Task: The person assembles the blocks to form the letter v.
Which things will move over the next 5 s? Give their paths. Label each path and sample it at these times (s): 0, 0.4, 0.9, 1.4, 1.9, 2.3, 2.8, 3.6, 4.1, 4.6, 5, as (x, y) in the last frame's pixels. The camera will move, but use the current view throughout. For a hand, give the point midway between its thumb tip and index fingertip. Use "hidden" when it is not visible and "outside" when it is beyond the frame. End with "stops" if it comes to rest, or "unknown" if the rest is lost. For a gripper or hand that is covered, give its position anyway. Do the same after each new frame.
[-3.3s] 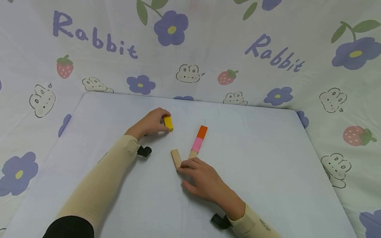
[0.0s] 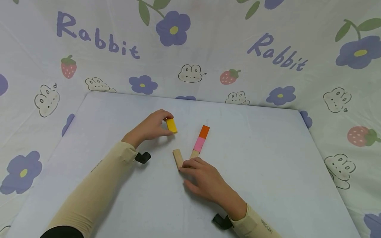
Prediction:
yellow block: (172, 126) (173, 127) (172, 130) (172, 133) (173, 135) (173, 136) (173, 137) (174, 140) stops
left hand: (178, 126) (179, 127) (178, 130) (178, 132) (179, 134) (180, 135) (179, 137) (180, 139) stops

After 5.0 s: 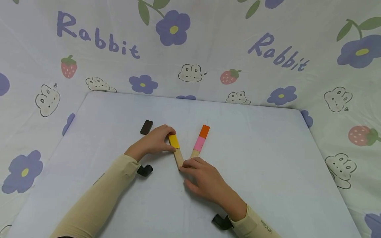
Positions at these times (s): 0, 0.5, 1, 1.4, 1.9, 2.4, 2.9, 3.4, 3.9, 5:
left hand: (180, 140) (180, 139) (181, 138) (181, 137) (180, 135) (176, 131) (175, 128) (171, 126) (164, 124) (154, 123)

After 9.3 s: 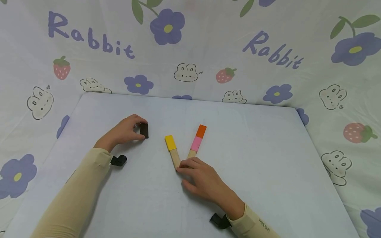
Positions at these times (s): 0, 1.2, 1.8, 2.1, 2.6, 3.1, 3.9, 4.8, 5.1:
dark brown block: (144, 130) (147, 130) (150, 129) (153, 129) (155, 129) (158, 128) (162, 128) (165, 128) (166, 128)
left hand: (153, 129) (155, 128) (158, 128) (160, 128) (162, 128) (165, 127) (170, 127) (172, 127) (173, 127)

